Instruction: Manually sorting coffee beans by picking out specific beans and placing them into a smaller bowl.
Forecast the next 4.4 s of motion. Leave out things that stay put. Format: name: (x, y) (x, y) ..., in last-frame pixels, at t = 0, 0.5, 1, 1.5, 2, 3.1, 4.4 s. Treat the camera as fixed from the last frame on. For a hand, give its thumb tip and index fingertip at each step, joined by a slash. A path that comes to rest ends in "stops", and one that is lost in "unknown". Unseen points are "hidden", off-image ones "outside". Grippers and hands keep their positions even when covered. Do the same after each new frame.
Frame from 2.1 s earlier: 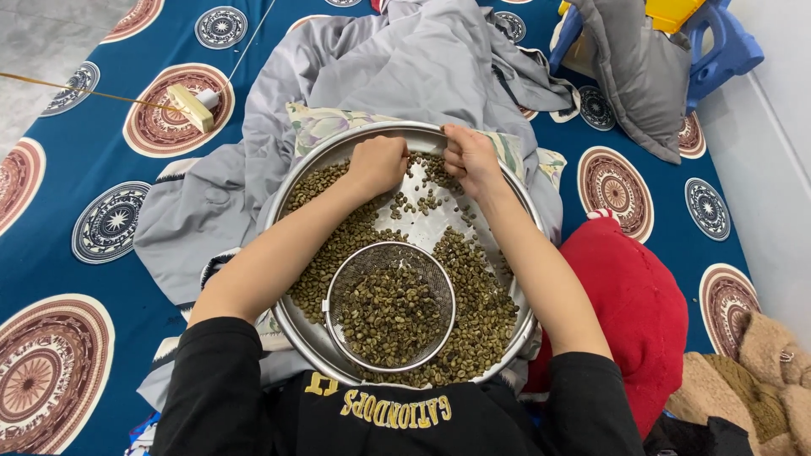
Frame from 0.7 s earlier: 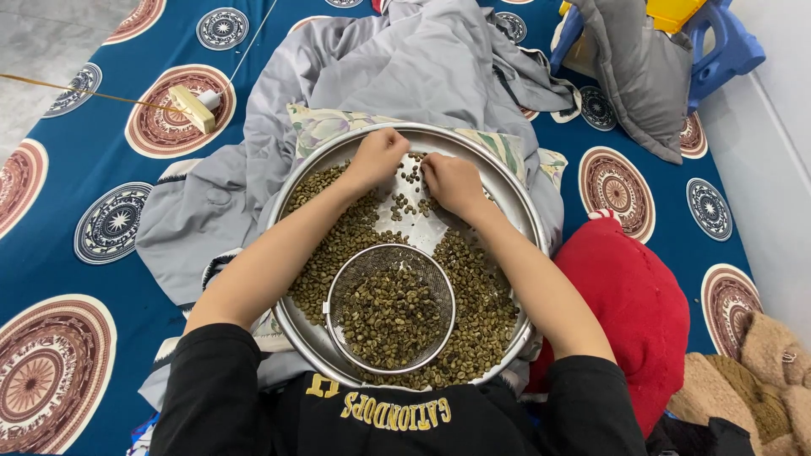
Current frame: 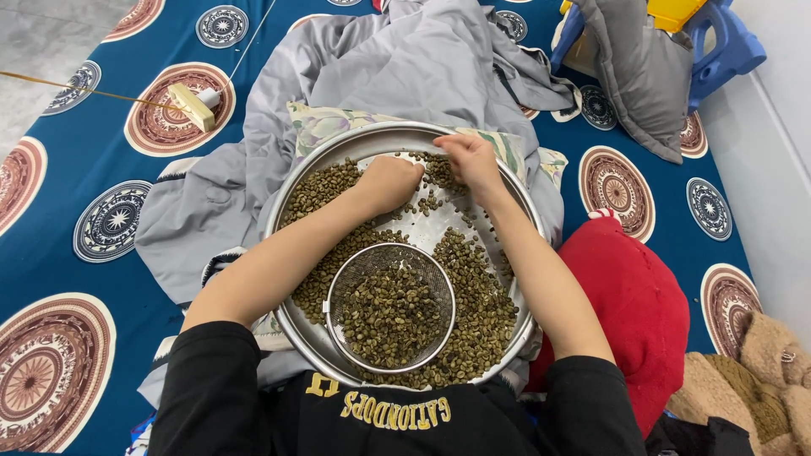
left hand: (409, 179)/(410, 177) (402, 175)/(403, 173) (406, 147)/(408, 154) (397, 152)/(397, 157) (388, 158)/(390, 157) (406, 170)/(401, 167) (405, 173)/(393, 175)
right hand: (445, 144)/(438, 141) (428, 160)/(422, 158) (439, 141)/(434, 141) (436, 162)/(423, 158) (426, 168)/(425, 167) (415, 171)/(417, 165) (451, 154)/(451, 157)

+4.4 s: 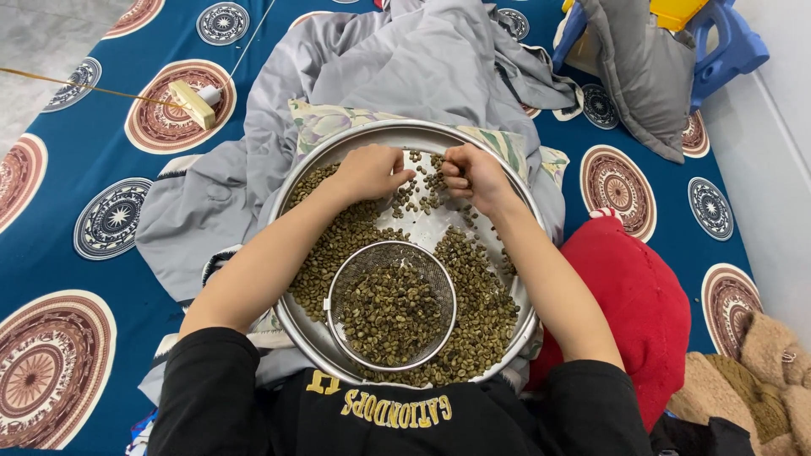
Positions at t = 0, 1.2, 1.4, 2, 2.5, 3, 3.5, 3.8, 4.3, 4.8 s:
handful of coffee beans: (461, 170) hidden hidden (459, 191) hidden hidden hidden hidden (499, 180) (493, 174)
left hand: (407, 173)/(394, 175) (391, 203)/(390, 197) (390, 179)/(390, 188) (388, 214)/(391, 207) (392, 213)/(392, 212) (386, 220)/(387, 218) (394, 220)/(393, 214) (397, 216)/(390, 211) (394, 181)/(388, 186) (399, 180)/(384, 194)
right hand: (453, 154)/(453, 157) (407, 216)/(406, 211) (405, 216)/(399, 209) (452, 179)/(449, 178) (411, 219)/(403, 208) (413, 219)/(404, 211) (410, 219)/(403, 210) (418, 208)/(414, 201) (495, 161)/(489, 170) (440, 191)/(433, 185)

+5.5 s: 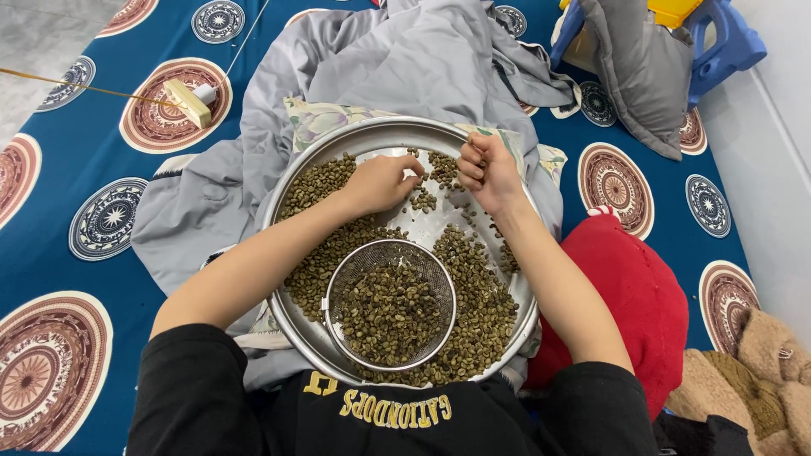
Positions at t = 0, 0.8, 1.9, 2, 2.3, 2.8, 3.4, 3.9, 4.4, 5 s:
left hand: (411, 181)/(417, 176) (428, 165)/(420, 171) (423, 175)/(423, 175) (422, 175)/(421, 175) (423, 179)/(417, 179) (425, 183)/(417, 178) (414, 150)/(407, 147) (412, 184)/(414, 183) (413, 190)/(412, 183) (407, 150)/(411, 149)
right hand: (476, 137)/(480, 147) (442, 177)/(439, 171) (438, 179)/(431, 171) (437, 179)/(431, 172) (434, 182)/(431, 175) (435, 174)/(430, 169) (425, 185)/(420, 180) (431, 183)/(428, 178) (432, 185)/(429, 179) (462, 155)/(453, 152)

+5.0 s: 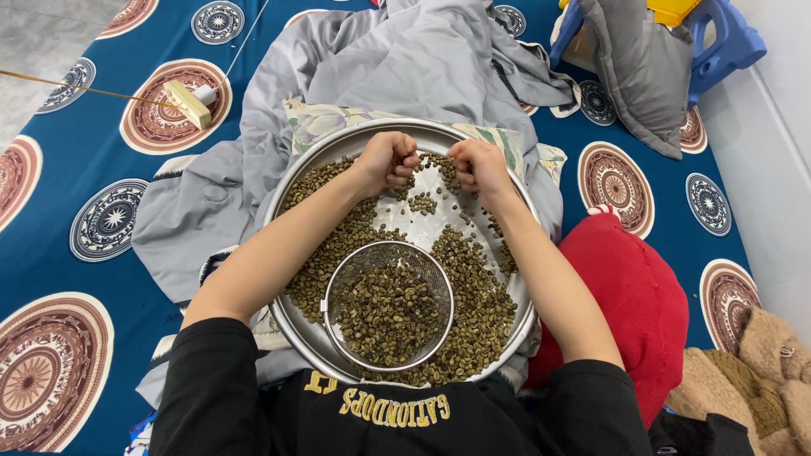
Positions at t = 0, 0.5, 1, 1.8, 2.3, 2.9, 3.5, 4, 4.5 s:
left hand: (406, 149)/(409, 148) (413, 142)/(395, 139) (409, 160)/(417, 160) (407, 142)/(409, 150) (401, 144)/(403, 143) (419, 174)/(421, 173) stops
right hand: (461, 154)/(452, 151) (432, 170)/(430, 164) (487, 132)/(485, 134) (463, 171)/(467, 167) (457, 151)/(448, 153) (438, 182)/(435, 178) (440, 183)/(434, 178) (453, 159)/(447, 155) (443, 181)/(437, 175)

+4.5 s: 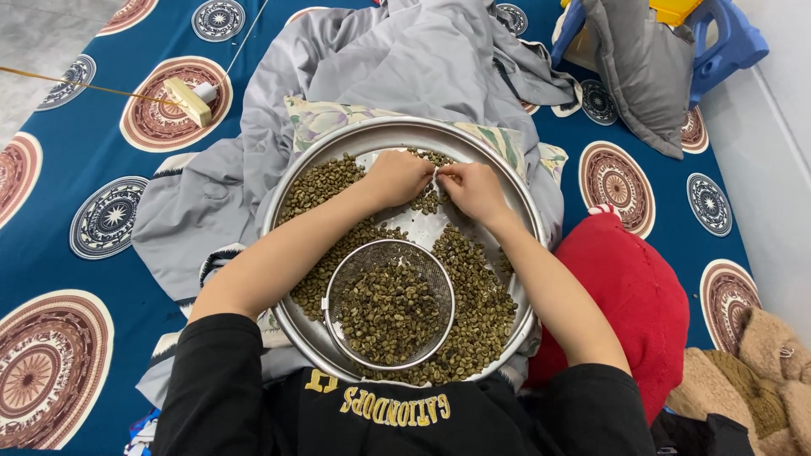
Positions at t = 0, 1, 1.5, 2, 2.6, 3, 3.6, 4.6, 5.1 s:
left hand: (425, 177)/(425, 175) (412, 137)/(409, 146) (428, 161)/(428, 159) (422, 160)/(419, 157) (419, 144)/(419, 145) (402, 135)/(406, 139) (402, 138)/(403, 141) (406, 139)/(407, 145) (421, 170)/(426, 165)
right hand: (444, 181)/(438, 176) (493, 143)/(487, 146) (442, 167)/(433, 159) (437, 168)/(434, 162) (447, 153)/(443, 150) (433, 165)/(432, 160) (435, 164)/(437, 163) (446, 145)/(444, 151) (469, 152)/(458, 156)

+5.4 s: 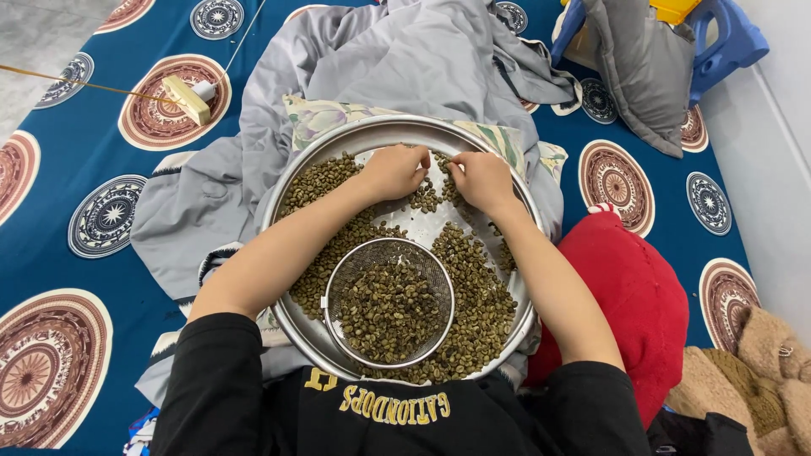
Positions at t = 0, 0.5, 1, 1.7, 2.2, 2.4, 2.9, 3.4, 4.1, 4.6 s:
left hand: (422, 171)/(422, 166) (420, 171)/(421, 164) (418, 170)/(420, 164) (424, 162)/(429, 161) (423, 166)/(426, 164) (425, 160)/(423, 156) (416, 152)/(419, 158) (421, 164)/(423, 165) (420, 138)/(424, 141) (411, 153)/(419, 152)
right hand: (455, 166)/(453, 164) (439, 163)/(442, 158) (437, 164)/(438, 160) (463, 158)/(453, 160) (459, 160)/(445, 155) (459, 159)/(445, 155) (458, 151)/(446, 146) (446, 154)/(437, 162) (447, 169)/(445, 165) (466, 143)/(475, 152)

